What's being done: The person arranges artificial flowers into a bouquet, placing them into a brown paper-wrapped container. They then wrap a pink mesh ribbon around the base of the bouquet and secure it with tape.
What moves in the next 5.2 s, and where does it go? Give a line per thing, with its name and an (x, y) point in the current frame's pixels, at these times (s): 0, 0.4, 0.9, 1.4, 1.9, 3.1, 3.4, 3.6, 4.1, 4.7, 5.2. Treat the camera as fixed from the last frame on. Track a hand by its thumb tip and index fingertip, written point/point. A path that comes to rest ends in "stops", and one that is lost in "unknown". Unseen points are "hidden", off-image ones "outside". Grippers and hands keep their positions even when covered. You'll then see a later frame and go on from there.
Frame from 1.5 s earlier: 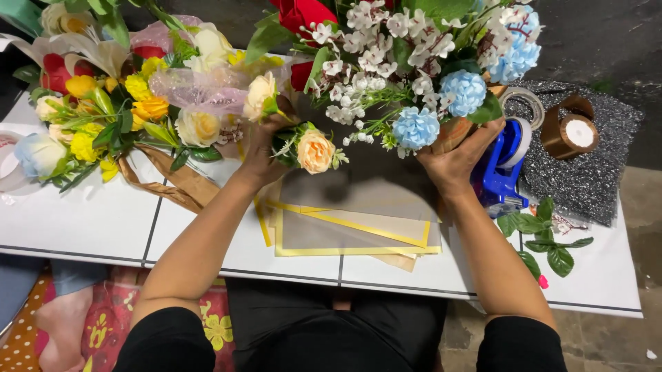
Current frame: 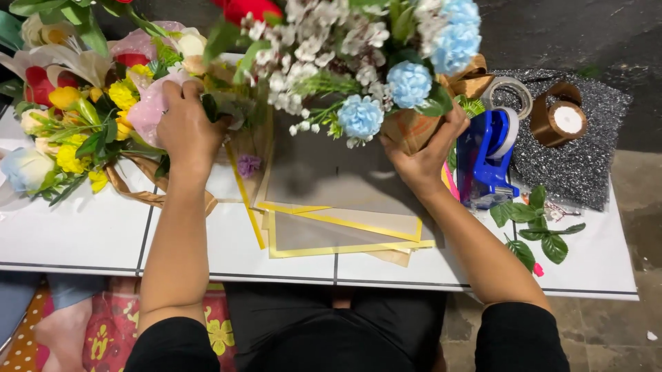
bouquet in brown paper-wrapped container: (372, 62) (428, 52) (408, 50) (400, 44) (388, 36) stops
pink mesh ribbon: (160, 103) (177, 71) (210, 95) (221, 92) (228, 98) (209, 77) (198, 70) stops
peach flower stem with dark leaves: (228, 101) (237, 81) (281, 84) (276, 97) (276, 97) (276, 68) (268, 80) (277, 71) (277, 69) (282, 68) (288, 57)
sprig of small peach roses: (43, 129) (43, 129) (43, 129) (43, 129) (43, 129) (43, 129) (43, 129) (43, 129) (29, 127) (172, 110) (286, 97)
left hand: (228, 121)/(199, 95) (231, 100)/(221, 72) (277, 126)/(269, 75) (233, 89)/(224, 81) (193, 90)/(167, 58) (232, 123)/(235, 85) (154, 92)/(147, 66) (121, 86)/(95, 46) (56, 76)/(67, 90) (79, 67)/(71, 40) (288, 158)/(299, 152)
right hand: (378, 134)/(436, 102) (377, 119)/(410, 114) (352, 112)/(369, 112) (368, 122)/(426, 111) (295, 181)/(283, 163) (301, 139)/(303, 121) (299, 146)/(297, 126) (297, 144)/(298, 123) (296, 144)/(295, 127) (300, 143)/(300, 127) (303, 139)/(304, 130)

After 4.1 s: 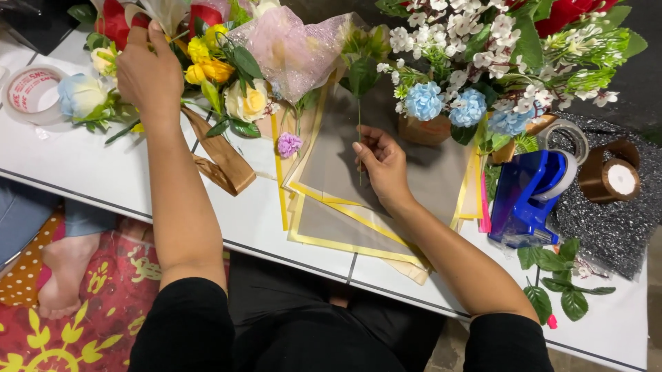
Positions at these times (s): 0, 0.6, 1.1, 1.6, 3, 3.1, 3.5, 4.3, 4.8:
pink mesh ribbon: (290, 52) (290, 52) (290, 52) (290, 52) (224, 66) (214, 54) (252, 61) (257, 58) (264, 59)
peach flower stem with dark leaves: (361, 70) (366, 71) (376, 62) (376, 53) (365, 70) stops
sprig of small peach roses: (110, 66) (247, 84) (360, 99) (371, 102) (344, 104) stops
left hand: (152, 25)/(155, 40) (186, 24)/outside (348, 160)/(360, 156) (333, 117)/(327, 95) (261, 103)/(270, 64) (281, 88)/(243, 31) (261, 70)/(242, 44) (252, 59)/(231, 40) (280, 97)/(245, 32)
right hand: (356, 147)/(358, 130) (361, 147)/(363, 131) (365, 145)/(367, 135) (376, 139)/(380, 132) (364, 146)/(362, 135) stops

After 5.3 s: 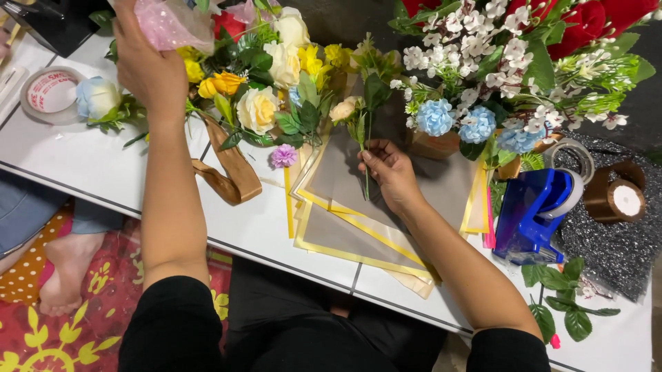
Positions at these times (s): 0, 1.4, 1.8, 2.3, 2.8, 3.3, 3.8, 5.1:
pink mesh ribbon: (174, 23) (326, 58) (327, 63) (237, 10) (317, 21) (296, 23) (328, 47) (319, 75)
large cream rose stem: (287, 46) (287, 46) (287, 46) (280, 51) (307, 56) (287, 60) hidden (276, 44)
left hand: (158, 45)/outside (296, 77)/(313, 56) (296, 81)/(308, 61) (229, 20)/outside (297, 43)/(279, 29) (266, 21)/(254, 0) (312, 83)/(308, 21) (323, 97)/(309, 95)

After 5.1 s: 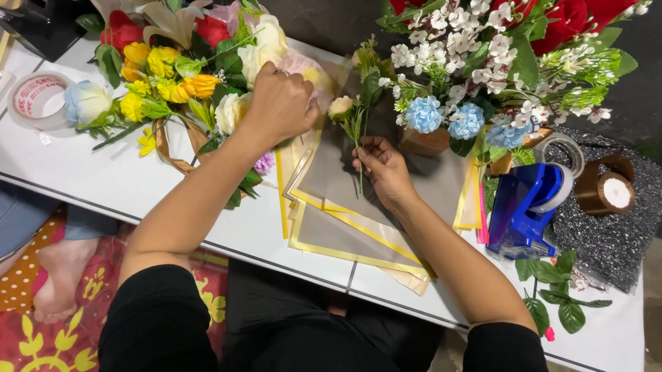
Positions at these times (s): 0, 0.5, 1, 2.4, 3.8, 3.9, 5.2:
bouquet in brown paper-wrapped container: (477, 74) (477, 74) (477, 74) (477, 74) (477, 74) (477, 74) (448, 85)
peach flower stem with dark leaves: (369, 83) (369, 82) (368, 84) (366, 87) (345, 99) (346, 100) (341, 94)
sprig of small peach roses: (345, 114) (344, 114) (343, 117) (315, 80) (323, 92) (324, 90) (312, 90)
left hand: (312, 97)/(298, 95) (292, 62)/(300, 57) (316, 82)/(310, 56) (322, 112)/(325, 106) (353, 141)/(347, 126) (351, 141)/(342, 122) (338, 140)/(327, 114)
right hand: (363, 154)/(361, 144) (362, 154)/(361, 143) (361, 155)/(360, 146) (358, 158)/(357, 154) (346, 171)/(348, 168) (348, 171)/(351, 167) (406, 152)/(431, 146)

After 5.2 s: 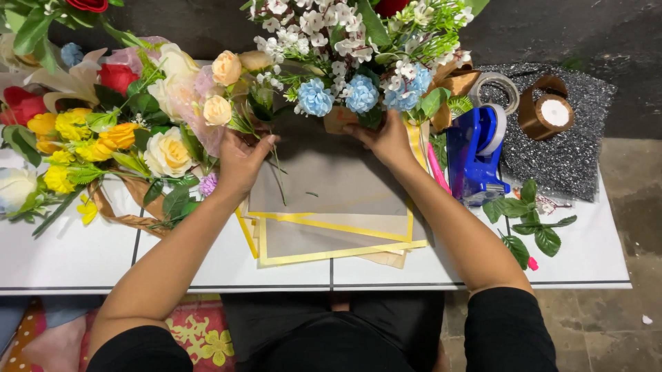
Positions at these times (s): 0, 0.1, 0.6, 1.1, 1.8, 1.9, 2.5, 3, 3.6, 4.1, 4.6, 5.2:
bouquet in brown paper-wrapped container: (357, 54) (358, 54) (347, 51) (341, 51) (333, 57) stops
peach flower stem with dark leaves: (259, 95) (259, 96) (256, 104) (263, 107) (257, 105) (255, 105) (253, 108) (255, 106) (256, 104) (250, 105) (279, 128) (238, 93)
sprig of small peach roses: (228, 101) (229, 99) (239, 102) (246, 101) (243, 96) (241, 95) (240, 98) (241, 96) (241, 94) (235, 96) (257, 126) (219, 110)
light green leaf sprig: (437, 101) (437, 101) (437, 101) (437, 101) (429, 101) (428, 101) (451, 87) (418, 103) (409, 108) (428, 93) (418, 98) (418, 98)
left hand: (273, 141)/(252, 120) (272, 142)/(251, 118) (279, 135)/(259, 118) (285, 141)/(261, 123) (287, 142)/(260, 126) (288, 141)/(261, 126) (281, 145)/(257, 126) (285, 145)/(260, 128) (286, 146)/(260, 123) (279, 139)/(255, 114) (302, 171)/(298, 147) (267, 144)/(258, 130)
right hand: (344, 131)/(367, 117) (343, 131)/(362, 118) (340, 128)/(371, 117) (339, 129)/(367, 121) (422, 133)/(431, 126) (428, 137)/(431, 131) (442, 136)/(449, 124) (419, 142)/(429, 137) (430, 144)/(430, 145) (426, 141)/(438, 133) (364, 167)/(363, 164) (349, 165)/(348, 156)

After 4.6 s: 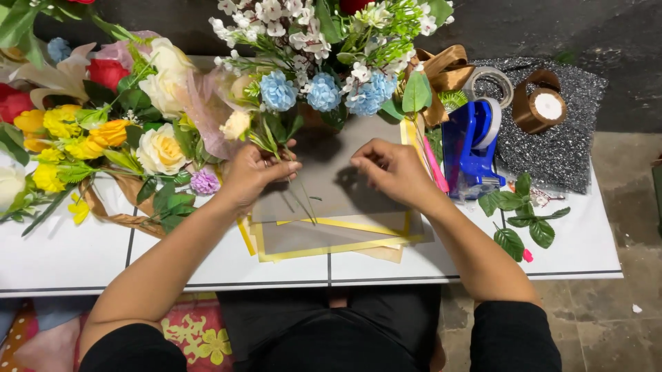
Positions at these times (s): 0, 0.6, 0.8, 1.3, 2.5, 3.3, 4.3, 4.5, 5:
bouquet in brown paper-wrapped container: (326, 52) (326, 52) (326, 52) (324, 51) (339, 50) (337, 51) (345, 54) (348, 54) (356, 63)
peach flower stem with dark leaves: (271, 124) (228, 88) (208, 67) (210, 80) (227, 90) stops
sprig of small peach roses: (248, 122) (210, 106) (191, 88) (186, 77) (206, 79) stops
light green leaf sprig: (413, 95) (413, 95) (413, 95) (413, 95) (417, 80) (407, 71) (411, 93) (411, 93) hidden
left hand: (295, 167)/(290, 143) (259, 140)/(250, 126) (241, 123)/(227, 116) (238, 110)/(186, 81) (323, 144)/(301, 99) (322, 151)/(302, 99) (326, 155)/(305, 98) (322, 152)/(304, 101) (307, 156)/(299, 133)
right hand: (357, 163)/(356, 160) (342, 161)/(341, 152) (350, 137)/(364, 112) (329, 125)/(337, 114) (381, 108)/(406, 77) (392, 94)/(385, 92) (333, 133)/(343, 116) (347, 124)/(353, 106) (362, 140)/(363, 119)

